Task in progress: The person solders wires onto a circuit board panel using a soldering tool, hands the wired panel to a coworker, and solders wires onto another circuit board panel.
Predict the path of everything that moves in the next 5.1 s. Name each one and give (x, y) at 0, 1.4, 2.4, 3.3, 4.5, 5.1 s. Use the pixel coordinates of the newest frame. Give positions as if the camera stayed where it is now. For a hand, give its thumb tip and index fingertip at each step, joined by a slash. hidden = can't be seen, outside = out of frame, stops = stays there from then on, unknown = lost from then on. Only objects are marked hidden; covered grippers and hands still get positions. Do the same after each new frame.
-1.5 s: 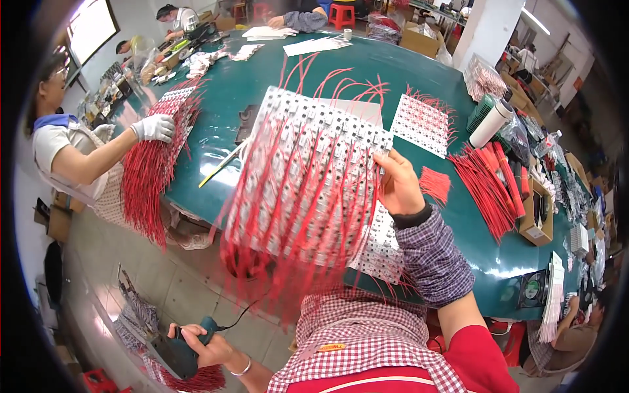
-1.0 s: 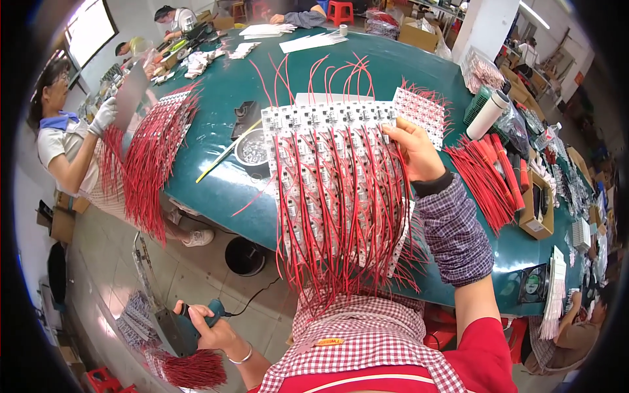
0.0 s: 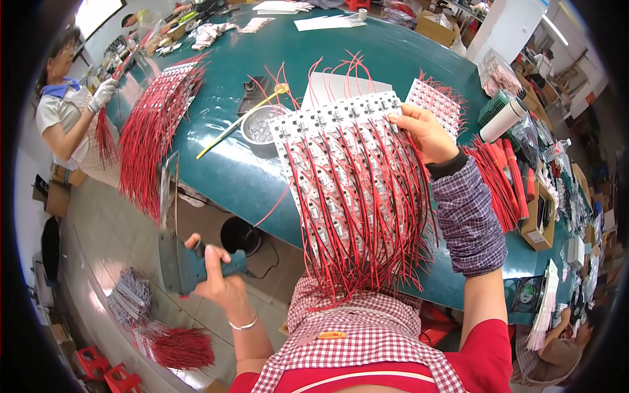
white circuit board panel with long red wires: (351, 177) (359, 213) (354, 215) (442, 220) (357, 194) (367, 206)
teal soldering gun: (179, 261) (235, 230) (240, 228) (185, 260) (232, 242) (277, 245)
left hand: (208, 247)/(188, 241) (271, 230)/(246, 215) (278, 230)/(253, 212) (219, 246)/(197, 238) (269, 245)/(249, 227) (314, 254)/(296, 230)
right hand: (392, 115)/(378, 111) (366, 160)/(353, 154) (364, 160)/(353, 161) (409, 210)/(382, 195) (354, 270)/(347, 234) (438, 170)/(439, 170)

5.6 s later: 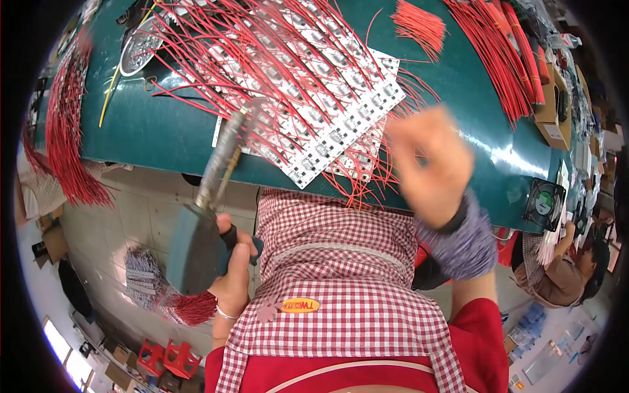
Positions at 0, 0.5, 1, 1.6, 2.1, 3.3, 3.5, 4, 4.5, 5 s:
teal soldering gun: (197, 248) (242, 279) (256, 268) (253, 277) (240, 281) (243, 285) (244, 283) (251, 279) (244, 287) (241, 284)
short red wire: (378, 84) (322, 184) (321, 181) (321, 180) (322, 181) (316, 184) (316, 185) (315, 185) (315, 185) (321, 190)
left hand: (245, 246)/(218, 216) (266, 274)/(253, 262) (275, 266)/(266, 255) (274, 270)/(264, 260) (264, 273)/(253, 262) (265, 275)/(256, 265) (264, 277)/(253, 266) (268, 273)/(260, 264) (264, 276)/(256, 269) (262, 273)/(251, 264)
right hand: (395, 129)/(393, 120) (339, 192)/(333, 184) (337, 190)/(332, 182) (336, 191)/(333, 183) (339, 189)/(335, 183) (332, 196)/(327, 190) (333, 194)/(327, 188) (331, 195)/(326, 190) (331, 196)/(325, 189) (337, 196)/(335, 187)

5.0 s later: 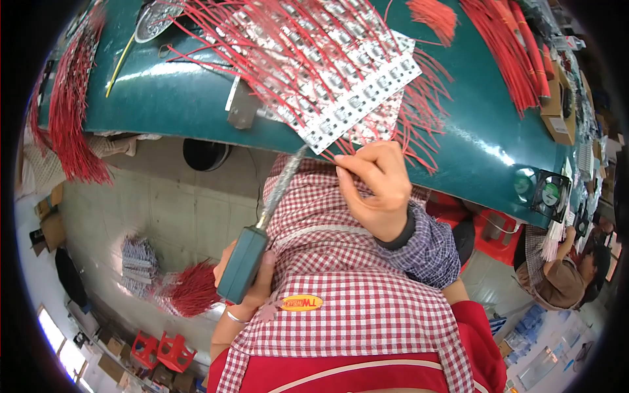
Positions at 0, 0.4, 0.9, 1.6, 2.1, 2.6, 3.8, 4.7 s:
white circuit board panel with long red wires: (318, 59) (315, 55) (325, 49) hidden (71, 61) hidden hidden hidden
teal soldering gun: (243, 263) (212, 255) (206, 263) (191, 296) (182, 288) (177, 272) (194, 219) (237, 209)
small bunch of short red wires: hidden hidden hidden hidden hidden hidden (414, 13) (359, 94)
left hand: (265, 253)/(254, 242) (237, 237)/(218, 221) (215, 245)/(198, 239) (189, 278)/(182, 280) (184, 271)/(184, 271) (181, 250)/(171, 252) (231, 195)/(205, 182) (275, 206)/(256, 183)
right hand: (348, 166)/(347, 153) (372, 29)/(377, 19) (363, 13)/(348, 5) unknown

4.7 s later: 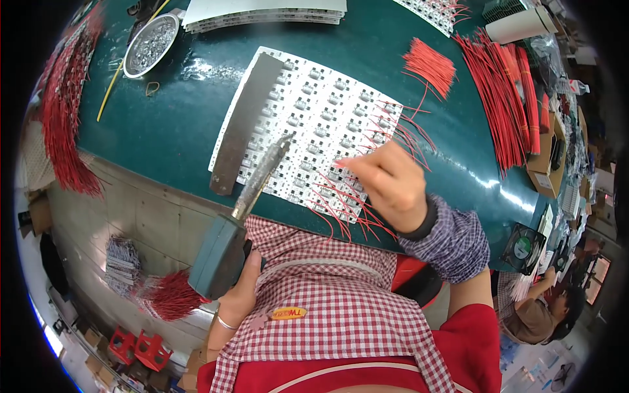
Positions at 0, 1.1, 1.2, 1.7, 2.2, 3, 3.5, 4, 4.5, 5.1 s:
teal soldering gun: (218, 256) (261, 264) (256, 271) (258, 266) (249, 277) (246, 267) (253, 254) (257, 256) (247, 260) (256, 249)
small bunch of short red wires: (341, 163) (327, 173) (327, 173) (326, 172) (326, 172) (331, 169) (328, 162) (327, 162) (326, 163) (335, 156)
left hand: (253, 256)/(236, 233) (277, 263)/(272, 254) (275, 265)/(270, 258) (274, 263)/(268, 252) (271, 264)/(265, 257) (268, 260)/(257, 246) (272, 253)/(264, 239) (273, 255)/(267, 244) (267, 258)/(260, 242) (274, 249)/(268, 235)
right hand: (367, 170)/(352, 160) (349, 184)/(339, 170) (349, 184)/(340, 170) (350, 180)/(339, 169) (349, 180)/(338, 168) (352, 179)/(343, 165) (346, 176)/(334, 162) (341, 179)/(337, 164) (345, 176)/(335, 162) (354, 169)/(347, 156)

